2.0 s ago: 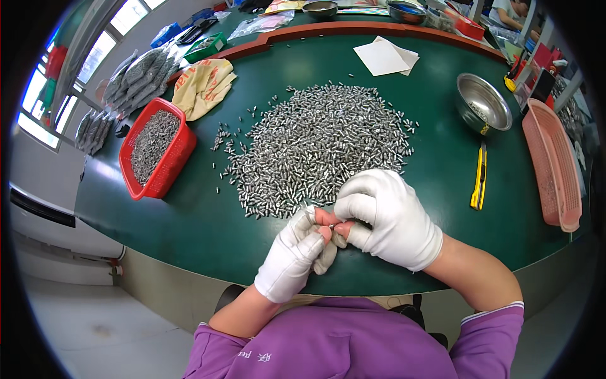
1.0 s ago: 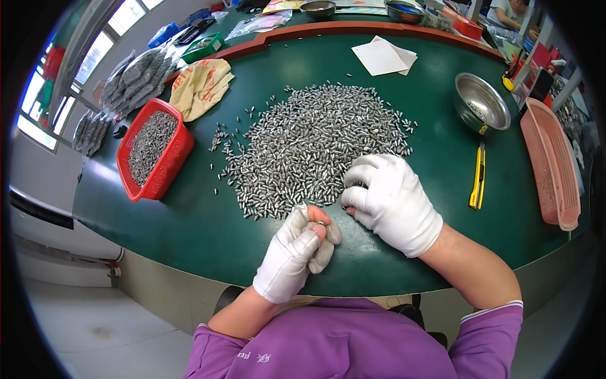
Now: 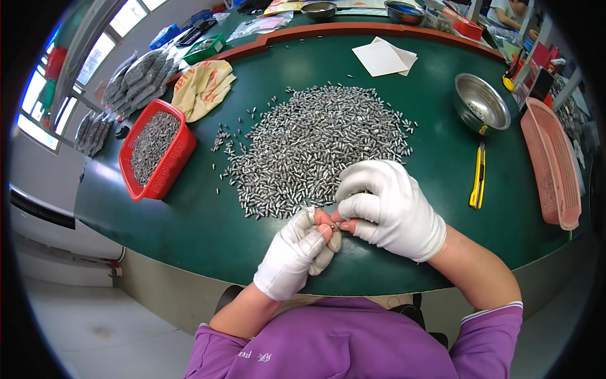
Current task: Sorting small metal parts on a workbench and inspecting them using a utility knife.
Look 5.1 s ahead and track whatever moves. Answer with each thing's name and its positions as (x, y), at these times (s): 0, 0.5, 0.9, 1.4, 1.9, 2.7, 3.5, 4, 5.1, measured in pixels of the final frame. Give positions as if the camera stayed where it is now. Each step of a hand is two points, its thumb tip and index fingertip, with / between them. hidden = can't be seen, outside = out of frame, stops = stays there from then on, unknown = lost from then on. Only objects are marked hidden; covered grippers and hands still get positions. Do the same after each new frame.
yellow utility knife: (478, 176) (478, 176) (478, 176) (482, 172) (393, 285) (360, 282) (358, 280) (358, 278) (467, 180)
small silver metal part: (335, 226) (332, 226) (329, 225) (329, 253) (329, 253) (332, 256) (334, 258) (335, 261) (307, 224)
left hand: (325, 222)/(328, 225) (329, 224)/(332, 232) (325, 223)/(325, 228) (330, 259)/(324, 253) (325, 257)/(322, 253) (322, 258)/(320, 256) (329, 264)/(320, 263) (322, 267)/(314, 265) (297, 227)/(299, 221)
right hand: (347, 227)/(348, 213) (346, 231)/(350, 219) (360, 193)/(358, 183) (484, 197)/(496, 178) (393, 315)/(402, 271) (371, 316)/(366, 281) (373, 316)/(369, 282) (382, 323)/(367, 281) (397, 208)/(399, 202)

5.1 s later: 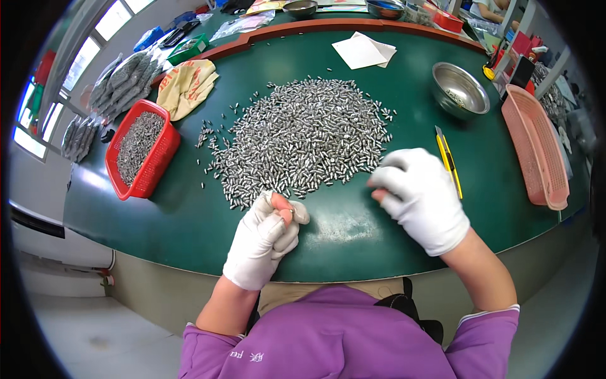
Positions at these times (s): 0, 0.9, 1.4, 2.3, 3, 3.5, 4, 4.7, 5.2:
left hand: (282, 214)/(285, 209) (314, 209)/(313, 206) (297, 199)/(307, 210) (301, 208)/(309, 208) (305, 209)/(311, 205) (296, 202)/(307, 211) (300, 206)/(308, 203) (296, 203)/(308, 210) (301, 207)/(311, 202)
right hand: (381, 193)/(383, 187) (327, 205)/(326, 191) (336, 184)/(334, 177) (327, 190)/(327, 184) (318, 209)/(319, 198) (328, 193)/(328, 186) (321, 202)/(324, 192) (328, 195)/(327, 188) (315, 210)/(312, 199)

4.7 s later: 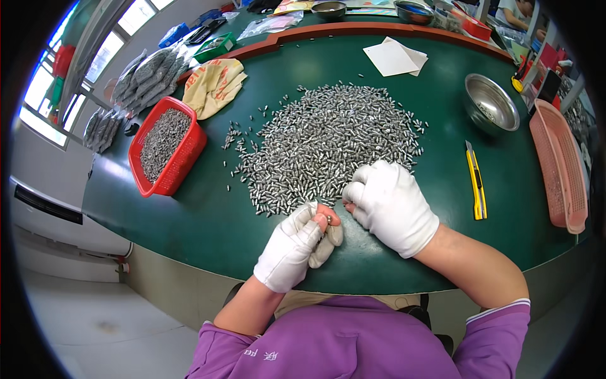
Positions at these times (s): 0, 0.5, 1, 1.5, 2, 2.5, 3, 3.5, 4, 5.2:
right hand: (353, 205)/(353, 199) (340, 222)/(337, 211) (354, 203)/(352, 196) (356, 205)/(355, 198) (351, 206)/(345, 195) (357, 202)/(358, 196) (342, 224)/(339, 212) (357, 199)/(358, 194) (357, 203)/(358, 195) (354, 205)/(356, 197)

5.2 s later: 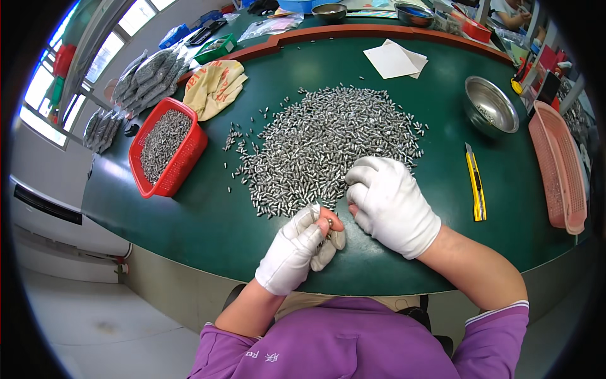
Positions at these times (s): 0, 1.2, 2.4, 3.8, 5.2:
handful of small metal parts: (321, 244) hidden hidden hidden (314, 226)
right hand: (354, 207)/(356, 199) (361, 200)/(363, 192) (360, 196)/(361, 190) (342, 225)/(343, 211) (347, 228)/(350, 216)

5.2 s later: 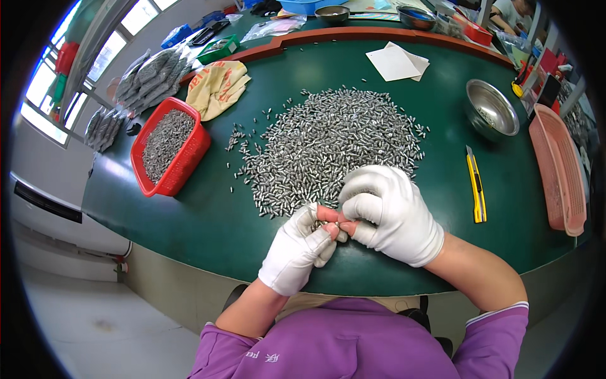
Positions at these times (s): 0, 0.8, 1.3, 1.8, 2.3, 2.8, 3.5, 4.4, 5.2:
left hand: (334, 224)/(334, 219) (321, 209)/(334, 221) (338, 224)/(335, 222) (333, 226)/(333, 225) (328, 217)/(336, 221) (330, 222)/(336, 216) (334, 223)/(333, 222) (295, 199)/(333, 203) (336, 226)/(338, 221)
right hand: (349, 228)/(353, 216) (345, 220)/(343, 205) (346, 222)/(349, 213) (350, 228)/(350, 213) (355, 208)/(361, 200) (348, 216)/(352, 209) (347, 226)/(347, 217) (365, 216)/(364, 210) (345, 228)/(344, 218)

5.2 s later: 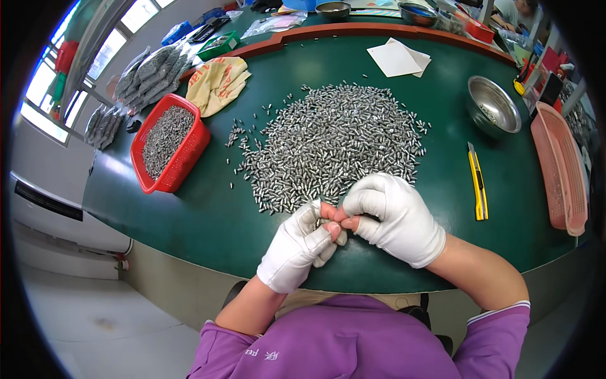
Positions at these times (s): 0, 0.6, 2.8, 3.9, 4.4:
yellow utility knife: (478, 181) (478, 181) (481, 178) (350, 281) (351, 279)
left hand: (336, 223)/(338, 218) (328, 213)/(333, 223) (315, 260)/(313, 254) (315, 262)/(305, 260) (315, 260)/(305, 259)
right hand: (346, 225)/(345, 215) (350, 224)/(346, 213) (482, 195)/(491, 184) (373, 311)/(357, 274) (375, 312)/(358, 273)

